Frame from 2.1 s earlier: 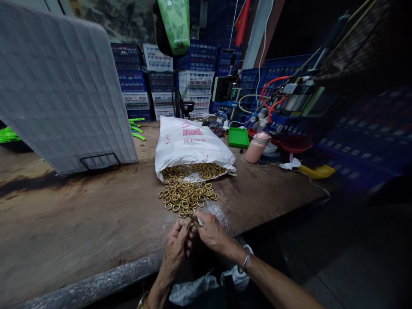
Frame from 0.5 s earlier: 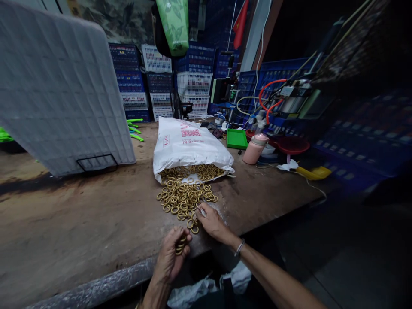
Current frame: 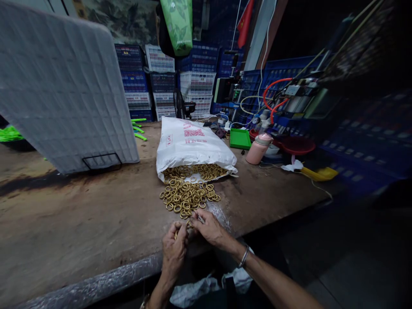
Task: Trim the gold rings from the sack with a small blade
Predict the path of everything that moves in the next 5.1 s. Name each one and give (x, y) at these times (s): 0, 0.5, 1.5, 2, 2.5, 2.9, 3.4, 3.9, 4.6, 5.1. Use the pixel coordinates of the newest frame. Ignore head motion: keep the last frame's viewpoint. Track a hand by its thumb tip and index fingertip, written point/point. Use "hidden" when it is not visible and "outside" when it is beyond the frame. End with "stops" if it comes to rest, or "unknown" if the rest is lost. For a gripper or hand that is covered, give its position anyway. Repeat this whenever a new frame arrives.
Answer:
small blade with white-wrapped handle: (200, 218) (197, 221) (197, 221) (203, 214) (203, 215) (202, 224) (203, 229) (204, 230) (200, 241) (200, 243)
handful of gold rings: (183, 233) (188, 233) (193, 241) hidden hidden hidden hidden hidden hidden hidden
left hand: (187, 223)/(187, 230) (189, 226)/(189, 233) (193, 238)/(194, 248) (195, 265)/(193, 258) (196, 264)/(195, 261) (191, 247)/(191, 247) (196, 237)/(196, 241) (196, 238)/(197, 248) (199, 240)/(200, 247) (200, 240)/(199, 246)
right hand: (191, 220)/(195, 225) (191, 223)/(193, 226) (206, 228)/(198, 222) (204, 219)/(202, 215) (207, 220)/(203, 217) (198, 228)/(196, 227) (195, 227)/(197, 235) (197, 227)/(200, 237) (208, 246)/(198, 241) (207, 247)/(199, 242)

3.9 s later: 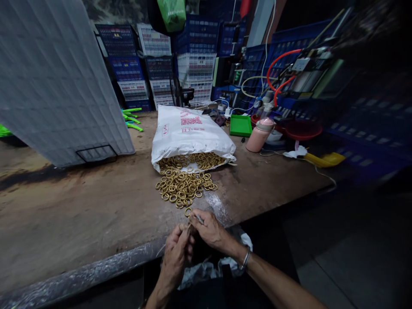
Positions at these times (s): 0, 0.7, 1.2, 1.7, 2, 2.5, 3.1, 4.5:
small blade with white-wrapped handle: (198, 219) (195, 229) (194, 231) (194, 231) (198, 210) (192, 212) (201, 204) (204, 216)
handful of gold rings: (189, 225) (189, 229) (189, 229) (186, 235) (193, 246) (183, 250) (189, 218) (195, 225)
left hand: (189, 227)/(190, 237) (191, 229)/(193, 235) (192, 229)/(192, 235) (190, 233)/(193, 244) (196, 244)/(200, 251) (184, 233)/(185, 240) (194, 220)/(193, 212) (195, 224)/(195, 232)
right hand: (190, 217)/(194, 226) (202, 234)/(193, 229) (201, 235)/(194, 230) (202, 229)/(196, 224) (207, 216)/(202, 212) (198, 217)/(194, 211) (195, 214)/(196, 214) (198, 214)/(198, 222)

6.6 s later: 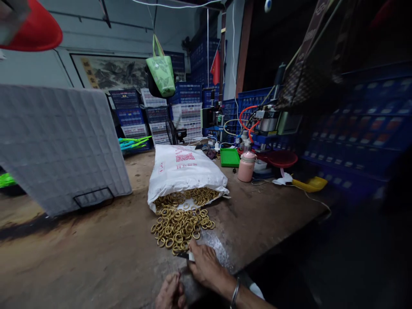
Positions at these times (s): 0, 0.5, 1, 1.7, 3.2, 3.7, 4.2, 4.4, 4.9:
small blade with white-wrapped handle: (188, 256) (193, 257) (196, 266) (192, 276) (185, 203) (189, 217) (191, 248) (193, 257) (193, 258)
handful of gold rings: (177, 296) (182, 273) (186, 278) (187, 276) hidden hidden (184, 272) (183, 272) (184, 276)
left hand: (179, 273)/(178, 277) (185, 272)/(186, 282) (189, 277)/(191, 280) (188, 274)/(187, 284) unknown
right hand: (195, 264)/(190, 251) (184, 266)/(187, 268) (187, 267)/(191, 277) (201, 283)/(189, 278) (187, 206)/(187, 205) (186, 223)/(185, 226) (184, 261)/(187, 267) (184, 262)/(188, 272) (185, 265)/(189, 276)

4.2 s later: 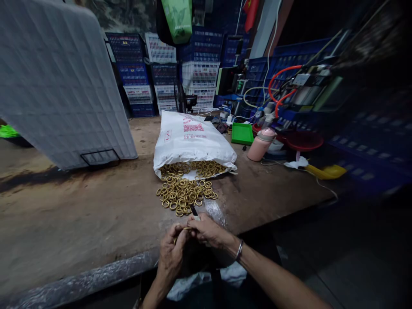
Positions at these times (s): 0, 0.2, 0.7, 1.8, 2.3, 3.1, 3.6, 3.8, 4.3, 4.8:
small blade with white-wrapped handle: (194, 213) (196, 220) (196, 221) (192, 225) (214, 191) (196, 213) (193, 215) (193, 216) (192, 220) (194, 220)
handful of gold rings: (187, 231) (186, 230) (187, 234) (186, 235) (179, 249) (179, 229) (179, 232) (180, 233) (182, 230) (181, 229)
left hand: (188, 230)/(190, 229) (189, 230)/(189, 233) (187, 232)/(189, 241) (187, 234)/(187, 244) (182, 231)/(186, 230) (180, 224)/(181, 223) (181, 226)/(184, 231) (183, 228)/(185, 234) (182, 229)/(182, 235) (180, 228)/(180, 235)
right hand: (188, 222)/(190, 227) (187, 223)/(190, 231) (188, 225)/(191, 234) (201, 230)/(193, 224) (215, 194)/(214, 192) (194, 217)/(189, 214) (186, 217)/(187, 227) (185, 220)/(188, 232) (183, 223)/(183, 229) (186, 221)/(183, 226)

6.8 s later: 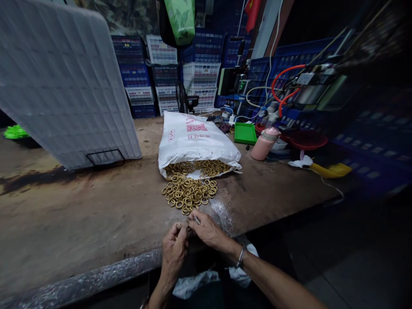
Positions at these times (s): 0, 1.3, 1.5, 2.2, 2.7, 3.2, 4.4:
small blade with white-wrapped handle: (196, 220) (198, 214) (200, 207) (198, 209) (196, 222) (201, 214) (203, 214)
handful of gold rings: (185, 230) (189, 233) (184, 240) (180, 243) (182, 235) (193, 231) (195, 233)
left hand: (187, 224)/(187, 232) (187, 230)/(189, 236) (182, 229)/(186, 236) (182, 225)/(181, 227) (188, 226)/(188, 230) (195, 226)/(195, 232) (195, 232)/(195, 238)
right hand: (189, 220)/(192, 225) (206, 220)/(200, 214) (203, 211)/(201, 207) (196, 211)/(194, 211) (188, 222)/(190, 226) (196, 220)/(195, 227) (207, 220)/(203, 219)

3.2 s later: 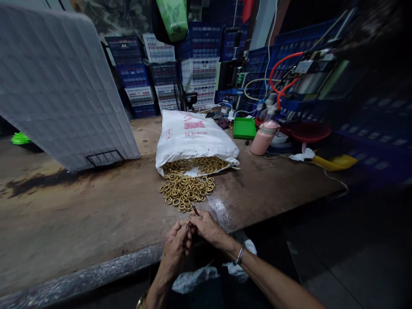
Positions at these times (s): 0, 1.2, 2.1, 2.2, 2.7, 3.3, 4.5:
small blade with white-wrapped handle: (196, 211) (199, 211) (195, 215) (195, 219) (195, 203) (198, 202) (194, 216)
handful of gold rings: (188, 227) (189, 230) (180, 246) (178, 247) (169, 241) (167, 240) (179, 235)
left hand: (189, 223)/(190, 229) (188, 229)/(189, 235) (183, 228)/(185, 231) (182, 228)/(184, 229) (170, 226)/(173, 229) (170, 225)/(172, 226) (185, 226)/(187, 229)
right hand: (191, 217)/(190, 223) (202, 217)/(199, 216) (187, 218)/(191, 230) (186, 219)/(191, 231) (197, 206)/(196, 204) (203, 205)/(199, 202) (188, 221)/(192, 226)

